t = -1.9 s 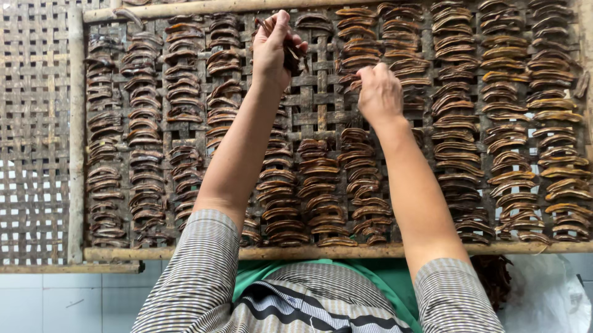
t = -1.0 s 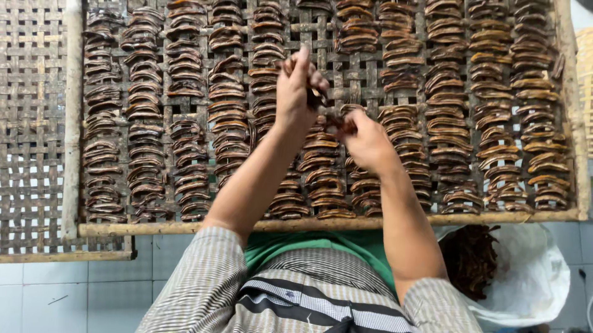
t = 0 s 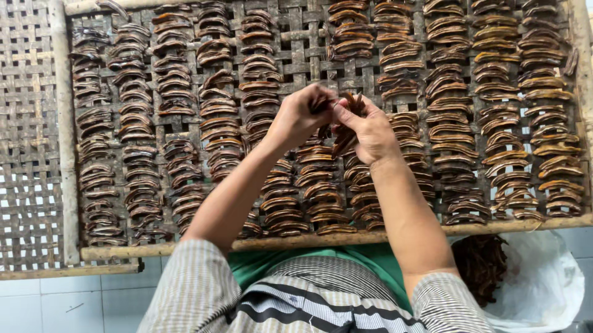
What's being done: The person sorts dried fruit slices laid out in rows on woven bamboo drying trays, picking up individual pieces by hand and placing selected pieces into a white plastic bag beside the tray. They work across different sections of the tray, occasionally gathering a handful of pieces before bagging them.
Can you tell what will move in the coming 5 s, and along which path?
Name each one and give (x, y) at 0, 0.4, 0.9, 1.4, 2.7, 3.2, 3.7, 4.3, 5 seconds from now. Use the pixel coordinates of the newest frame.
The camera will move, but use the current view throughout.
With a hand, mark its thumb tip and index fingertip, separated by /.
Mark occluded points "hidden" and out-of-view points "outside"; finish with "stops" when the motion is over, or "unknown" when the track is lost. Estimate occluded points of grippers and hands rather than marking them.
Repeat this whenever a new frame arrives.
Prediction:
handful of dried fruit slices: (321, 104) (285, 93) (284, 102) hidden (313, 118) (375, 141) (504, 270) hidden hidden
handful of dried fruit slices: (348, 125) (330, 83) (378, 75) (426, 67) (360, 34) (375, 146) (504, 273) hidden hidden
left hand: (336, 113)/(331, 102) (304, 93)/(299, 90) (302, 102)/(297, 101) (350, 5)/outside (315, 119)/(315, 112) (362, 103)/(376, 122) (541, 262)/(523, 256) (426, 290)/(428, 293) (425, 280)/(437, 282)
right hand: (343, 103)/(346, 99) (315, 73)/(314, 70) outside (419, 62)/(418, 50) (352, 31)/(353, 29) (375, 134)/(369, 124) (528, 248)/(511, 235) (476, 285)/(488, 276) (491, 262)/(497, 255)

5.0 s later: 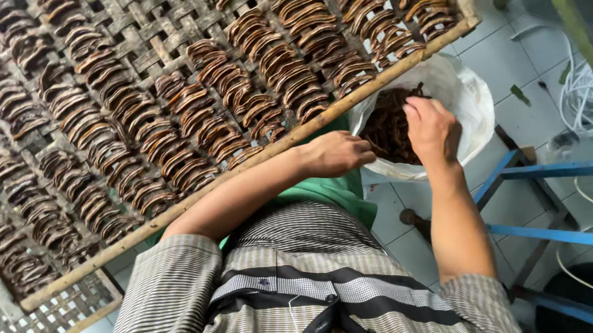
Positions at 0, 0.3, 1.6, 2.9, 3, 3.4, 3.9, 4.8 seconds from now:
handful of dried fruit slices: hidden hidden (285, 94) (264, 56) (266, 55) (263, 40) (252, 41) (235, 43)
large handful of dried fruit slices: hidden hidden hidden (338, 57) (350, 31) (313, 58) (313, 47) (313, 31)
left hand: (354, 162)/(366, 158) (317, 125)/(321, 112) (273, 82)/(276, 72) (244, 36)/(247, 34) (250, 41)/(252, 37) (241, 25)/(244, 22) (302, 72)/(303, 63) (240, 34)/(235, 29)
right hand: (406, 114)/(408, 106) (353, 83)/(347, 78) (332, 42)/(320, 35) (342, 56)/(337, 47) (339, 40)/(343, 31) (305, 66)/(303, 46) (325, 35)/(307, 21) (317, 27)/(317, 19)

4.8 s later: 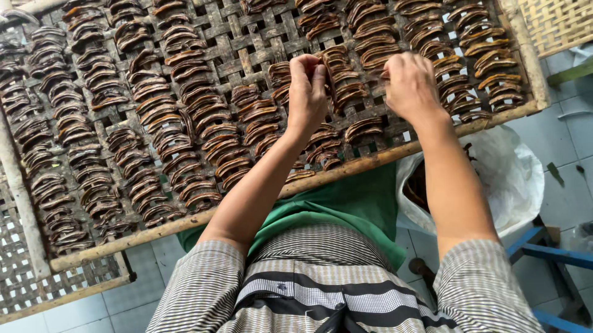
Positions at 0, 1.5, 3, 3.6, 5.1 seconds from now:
handful of dried fruit slices: (315, 72) hidden hidden (269, 70) (304, 59)
large handful of dried fruit slices: (385, 76) (387, 53) (345, 58) (347, 70) (354, 73)
left hand: (323, 66)/(319, 61) (342, 66)/(341, 63) (322, 58)/(318, 55) (278, 65)/(277, 65) (324, 61)/(329, 40)
right hand: (390, 73)/(392, 67) (395, 54)/(387, 45) (353, 61)/(344, 52) (351, 72)/(346, 63) (346, 74)/(345, 54)

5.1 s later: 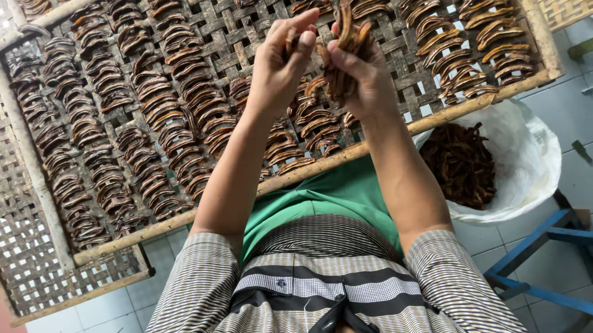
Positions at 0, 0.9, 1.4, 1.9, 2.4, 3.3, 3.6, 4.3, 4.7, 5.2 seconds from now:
handful of dried fruit slices: (293, 44) (323, 95) (313, 83) (402, 71) hidden hidden hidden hidden hidden hidden
large handful of dried fruit slices: (345, 54) (379, 64) (341, 93) (453, 134) (449, 160) hidden hidden hidden hidden hidden
small bunch of dried fruit slices: hidden hidden hidden hidden hidden hidden hidden (359, 103) (342, 89) hidden
left hand: (313, 43)/(317, 23) (343, 87)/(342, 76) (324, 70)/(324, 65) (412, 77)/(416, 68) (440, 177)/(453, 158) (331, 93)/(332, 89) (345, 80)/(346, 71) (333, 86)/(335, 74) (298, 125)/(289, 120) (298, 92)/(300, 84)
right hand: (336, 55)/(335, 35) (364, 68)/(375, 56) (335, 96)/(338, 75) (437, 150)/(439, 134) (461, 169)/(475, 144) (383, 109)/(373, 100) (375, 113)/(371, 107) (364, 104)/(361, 98) (353, 102)/(344, 99) (352, 84)/(349, 79)

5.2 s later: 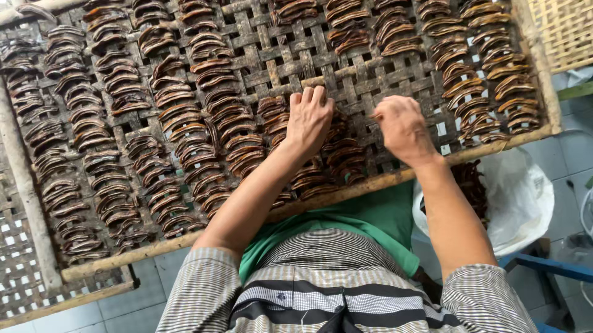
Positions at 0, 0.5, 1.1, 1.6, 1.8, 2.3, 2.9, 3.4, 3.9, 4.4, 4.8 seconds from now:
small bunch of dried fruit slices: hidden hidden (338, 102) (288, 171) (274, 182) (273, 90) hidden hidden (258, 86) (225, 69) (219, 167)
small bunch of dried fruit slices: hidden hidden (354, 104) (350, 80) (318, 107) (388, 120) (381, 149) (376, 155) (376, 154) (319, 124) (266, 106)
left hand: (321, 114)/(324, 107) (329, 112)/(329, 106) (345, 106)/(343, 107) (294, 169)/(301, 177) (273, 184)/(281, 172) (271, 90)/(275, 87) (265, 91)/(272, 88) (272, 93)/(284, 87) (252, 88)/(259, 78) (218, 50)/(220, 48) (215, 146)/(221, 146)
right hand: (381, 116)/(381, 112) (405, 45)/(407, 42) (354, 104)/(350, 100) (360, 88)/(356, 77) (329, 105)/(321, 100) (377, 119)/(380, 115) (383, 136)/(380, 133) (376, 143)/(374, 140) (377, 142)/(375, 139) (313, 125)/(314, 118) (275, 99)/(265, 95)

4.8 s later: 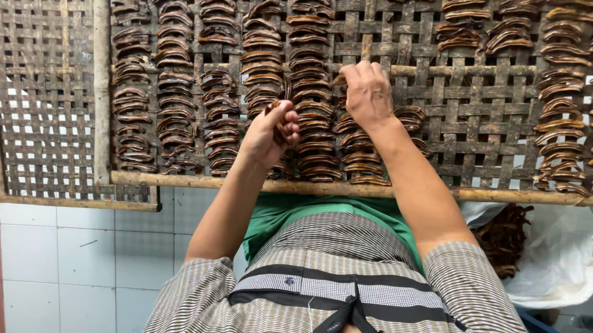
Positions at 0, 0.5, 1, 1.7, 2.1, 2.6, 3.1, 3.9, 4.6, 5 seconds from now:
small bunch of dried fruit slices: (280, 125) (281, 138) (289, 131) (292, 141) (289, 144) (289, 147) (290, 145) (326, 110) (354, 82) (329, 74)
small bunch of dried fruit slices: (343, 80) (344, 76) (354, 82) (347, 94) (344, 93) (348, 95) (347, 96) (411, 90) (437, 123) (398, 115)
left hand: (283, 103)/(288, 106) (282, 119)/(287, 116) (301, 120)/(298, 118) (301, 129)/(299, 126) (296, 130)/(296, 128) (301, 138)/(299, 135) (300, 137)/(298, 133) (348, 94)/(356, 82) (349, 74)/(350, 68) (339, 74)/(345, 61)
right hand: (355, 76)/(345, 69) (347, 81)/(351, 52) (368, 86)/(357, 77) (359, 92)/(347, 86) (360, 89)/(343, 78) (362, 89)/(342, 81) (359, 93)/(344, 88) (408, 89)/(405, 79) (429, 117)/(432, 109) (407, 106)/(399, 103)

